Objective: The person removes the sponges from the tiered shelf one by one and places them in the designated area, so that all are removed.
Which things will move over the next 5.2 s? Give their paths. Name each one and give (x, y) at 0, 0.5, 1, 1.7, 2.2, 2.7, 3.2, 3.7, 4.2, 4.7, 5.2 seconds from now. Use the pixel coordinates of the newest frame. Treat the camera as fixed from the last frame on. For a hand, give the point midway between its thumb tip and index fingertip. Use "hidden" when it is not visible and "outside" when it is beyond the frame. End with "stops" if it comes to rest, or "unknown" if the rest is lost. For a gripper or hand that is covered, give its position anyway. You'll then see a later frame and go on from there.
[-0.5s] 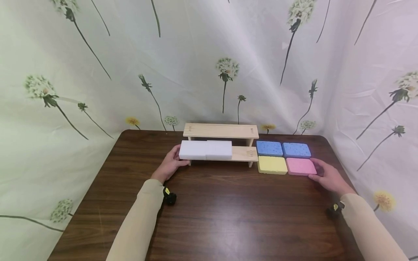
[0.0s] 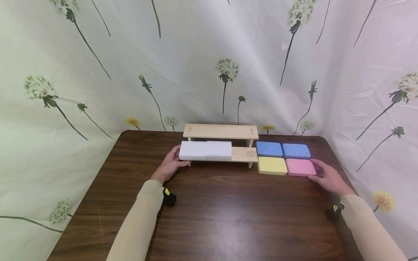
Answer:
white sponge: (219, 150) (219, 150) (219, 150) (219, 150) (219, 150) (219, 150) (219, 150) (219, 150) (220, 150) (222, 150) (228, 151)
right hand: (300, 168) (300, 167) (287, 154) (242, 154) (229, 153) (224, 151) (221, 150) (220, 150) (221, 150) (223, 150) (229, 152)

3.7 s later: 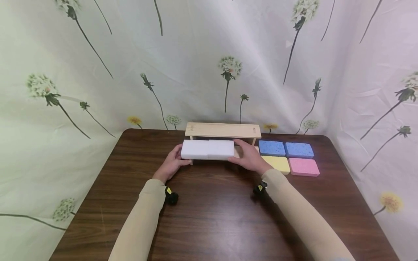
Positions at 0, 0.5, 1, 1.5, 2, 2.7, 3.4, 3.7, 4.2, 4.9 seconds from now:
white sponge: (221, 149) (222, 149) (224, 149) (230, 150) (241, 158) (264, 169) (277, 182) (279, 185) stops
right hand: (222, 149) (223, 149) (225, 149) (231, 151) (242, 158) (265, 170) (278, 179) (280, 183) stops

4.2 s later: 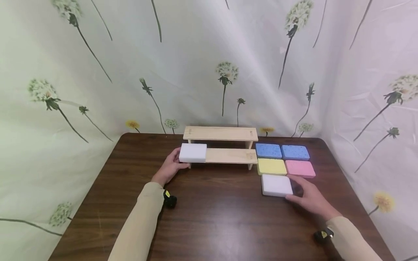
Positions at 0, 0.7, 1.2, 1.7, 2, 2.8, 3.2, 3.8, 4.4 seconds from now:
right hand: (276, 186) (277, 185) (278, 185) (275, 171) (259, 164) (235, 160) (217, 158) (201, 153) (195, 153)

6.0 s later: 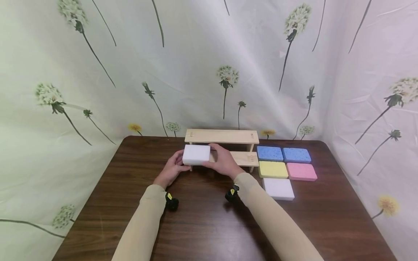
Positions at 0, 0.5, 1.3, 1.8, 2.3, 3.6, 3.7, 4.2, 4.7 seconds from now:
white sponge: (197, 154) (199, 154) (210, 154) (225, 161) (239, 167) (271, 176) (274, 176) (285, 178) (295, 180)
right hand: (197, 154) (201, 154) (212, 153) (226, 161) (240, 166) (272, 177) (274, 177) (285, 179) (296, 181)

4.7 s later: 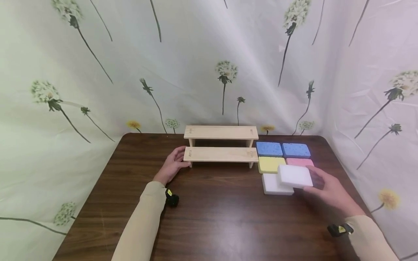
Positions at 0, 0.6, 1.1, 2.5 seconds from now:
white sponge: (295, 176) (304, 179) (308, 183) (312, 185)
right hand: (295, 176) (303, 180) (307, 183) (311, 185)

